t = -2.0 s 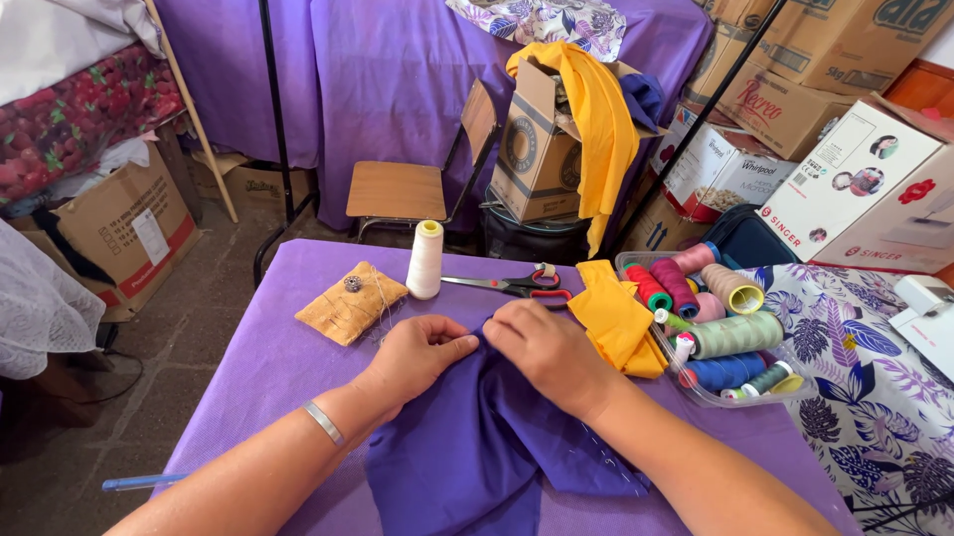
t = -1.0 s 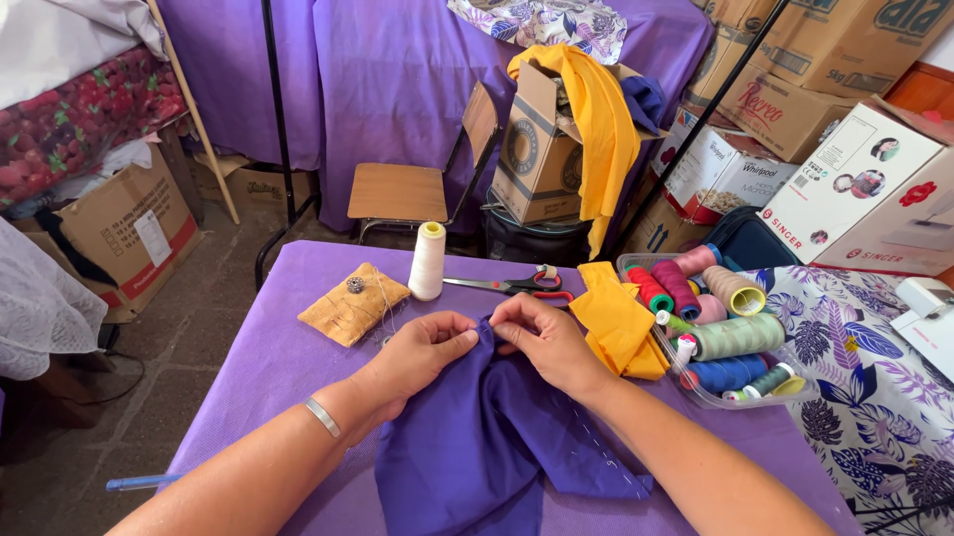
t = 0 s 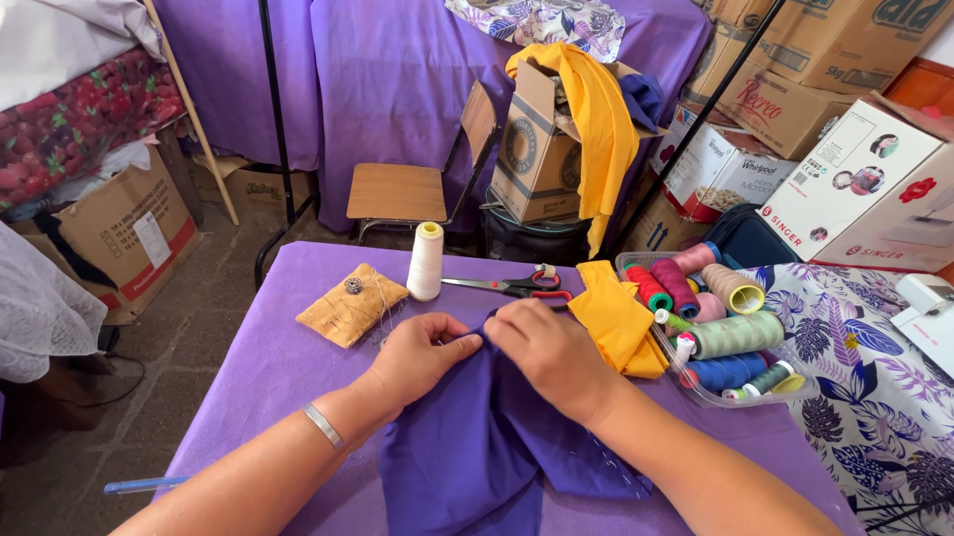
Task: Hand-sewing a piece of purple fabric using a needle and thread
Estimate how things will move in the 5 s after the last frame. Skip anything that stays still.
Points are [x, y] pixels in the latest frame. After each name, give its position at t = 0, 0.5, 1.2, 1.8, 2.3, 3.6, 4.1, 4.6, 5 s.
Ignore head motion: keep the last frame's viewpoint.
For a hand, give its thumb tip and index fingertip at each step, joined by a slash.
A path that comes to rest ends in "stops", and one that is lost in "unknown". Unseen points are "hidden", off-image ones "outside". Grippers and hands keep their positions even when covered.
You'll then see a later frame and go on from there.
purple fabric piece: [487, 435] [488, 437] [484, 435] [484, 432] [487, 432] [501, 417] [498, 430] [502, 405] [496, 441]
needle with white thread: [486, 331] [486, 332] [484, 320] [482, 320] [483, 330] [446, 433] [465, 410] [482, 390] [493, 377]
left hand: [477, 341]/[471, 339] [479, 342]/[472, 340] [479, 336]/[482, 341] [478, 338]/[480, 342] [475, 342]/[477, 344] [477, 335]/[470, 355] [473, 336]/[474, 353] [474, 338]/[475, 354] [482, 317]/[488, 347]
right hand: [496, 325]/[491, 326] [496, 320]/[490, 321] [492, 323]/[488, 317] [488, 325]/[488, 320] [485, 331]/[484, 324] outside/[404, 535] unknown

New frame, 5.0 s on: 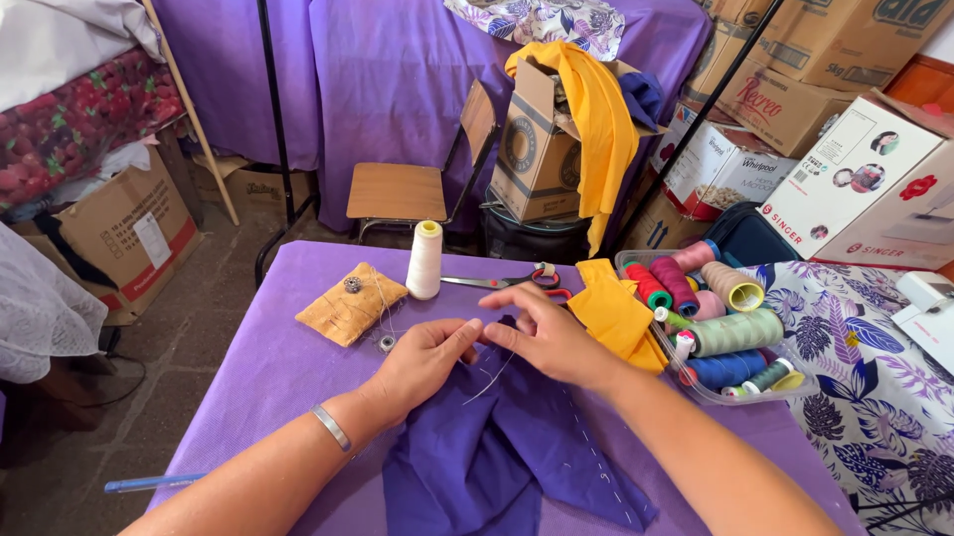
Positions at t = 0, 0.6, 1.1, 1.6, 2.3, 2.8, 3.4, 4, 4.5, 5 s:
purple fabric piece: [495, 439] [508, 422] [534, 382] [555, 438] [536, 383] [662, 231] [635, 380] [545, 423] [532, 410] [527, 408]
needle with white thread: [492, 375] [539, 319] [603, 299] [600, 363] [549, 284] [702, 135] [588, 260] [515, 340] [511, 306] [493, 314]
left hand: [481, 315]/[487, 345] [500, 349]/[489, 342] [499, 319]/[490, 312] [530, 428]/[515, 425] [493, 344]/[481, 338] [594, 198]/[582, 186] [619, 376]/[604, 373] [498, 383]/[485, 398] [484, 340]/[483, 341] [476, 328]/[477, 332]
right hand: [486, 327]/[487, 305] [541, 294]/[541, 294] [620, 264]/[617, 258] [603, 343]/[601, 339] [559, 249]/[569, 247] [730, 83]/[753, 92] [653, 248]/[660, 241] [512, 326]/[525, 318] [538, 269]/[510, 248] [501, 302]/[489, 292]

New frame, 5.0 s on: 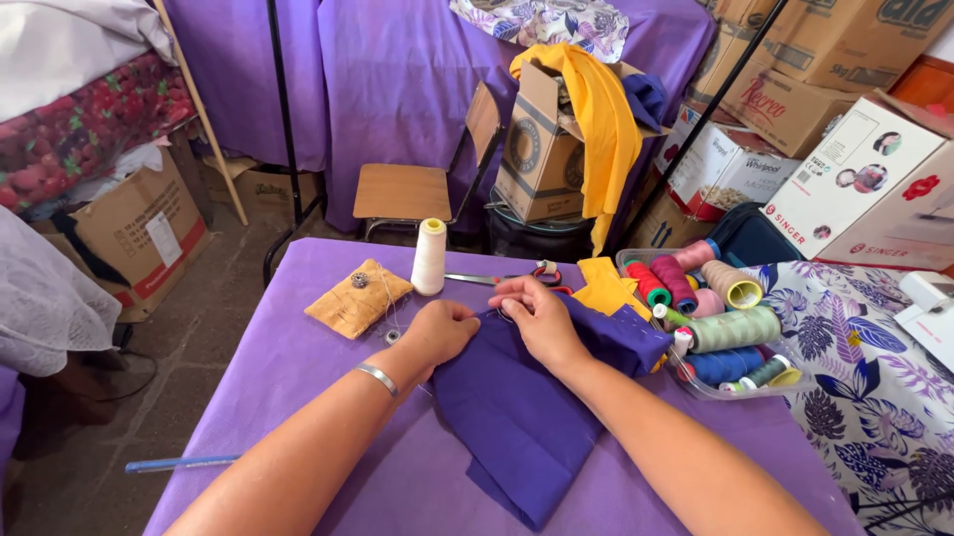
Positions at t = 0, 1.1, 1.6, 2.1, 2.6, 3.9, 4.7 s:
right hand: [504, 298]/[493, 288] [491, 309]/[486, 307] [492, 308]/[486, 311] [486, 311]/[482, 316] [492, 309]/[488, 309] stops

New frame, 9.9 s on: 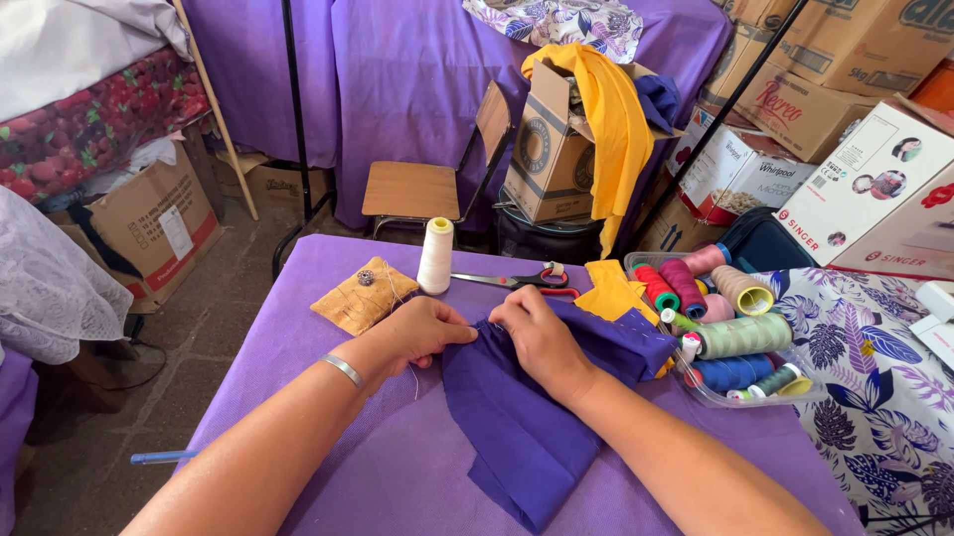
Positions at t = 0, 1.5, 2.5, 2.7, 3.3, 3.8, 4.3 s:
purple fabric piece: [531, 409] [536, 409] [537, 409] [536, 410] [548, 417] [564, 389] [552, 386]
needle with white thread: [486, 325] [492, 318] [488, 319] [482, 325] [473, 337] [462, 346] [456, 357]
left hand: [470, 336]/[467, 334] [483, 330]/[484, 325] [483, 331]/[483, 330] [484, 332]/[482, 332] [477, 327]/[481, 342] [471, 319]/[456, 331] [488, 312]/[476, 332]
right hand: [501, 316]/[494, 320] [499, 316]/[496, 313] [493, 320]/[492, 311] [483, 327]/[483, 323] [468, 355]/[461, 356] [451, 375]/[442, 380] [432, 409]/[431, 405]

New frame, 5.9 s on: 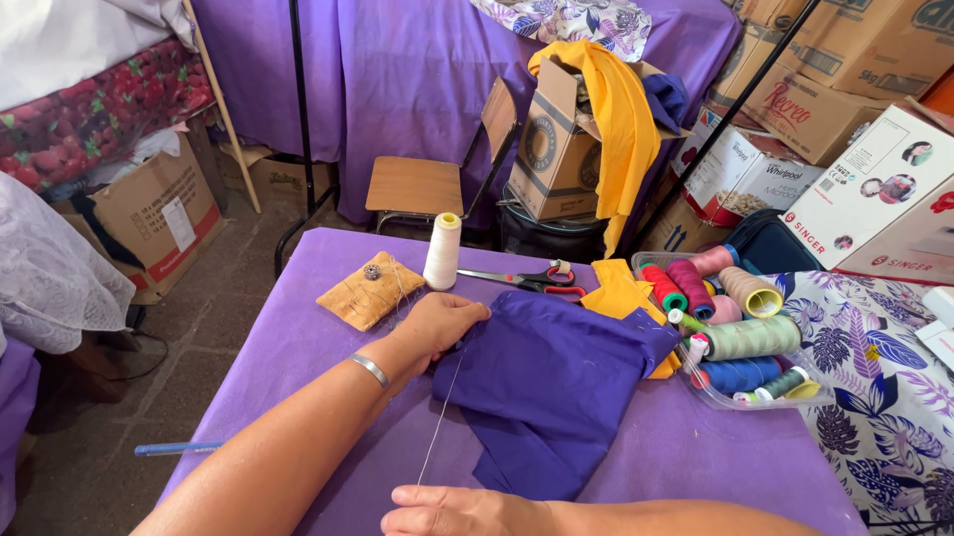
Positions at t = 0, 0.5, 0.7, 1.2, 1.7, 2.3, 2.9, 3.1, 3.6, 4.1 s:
purple fabric piece: [549, 387] [574, 380] [543, 401] [538, 403] [538, 401] [547, 385] [563, 386] [551, 396] [543, 395] [538, 400]
needle with white thread: [432, 439] [464, 412] [519, 350] [506, 340] [513, 342] [542, 313] [579, 324] [547, 328] [524, 323] [493, 315]
left hand: [489, 310]/[476, 325] [492, 308]/[478, 330] [489, 314]/[485, 328] [510, 317]/[514, 311] [484, 331]/[484, 328] [504, 305]/[506, 312] [525, 336]/[519, 330] [503, 345]/[499, 337] [486, 330]/[485, 325] [482, 327]/[485, 324]
right hand: outside [483, 377]/[475, 377] [531, 279]/[526, 281] [506, 307]/[508, 311] [517, 308]/[536, 306] [558, 296]/[560, 290] [615, 288]/[624, 278] [576, 303]/[582, 294] [556, 289]/[543, 280] [505, 305]/[497, 303]

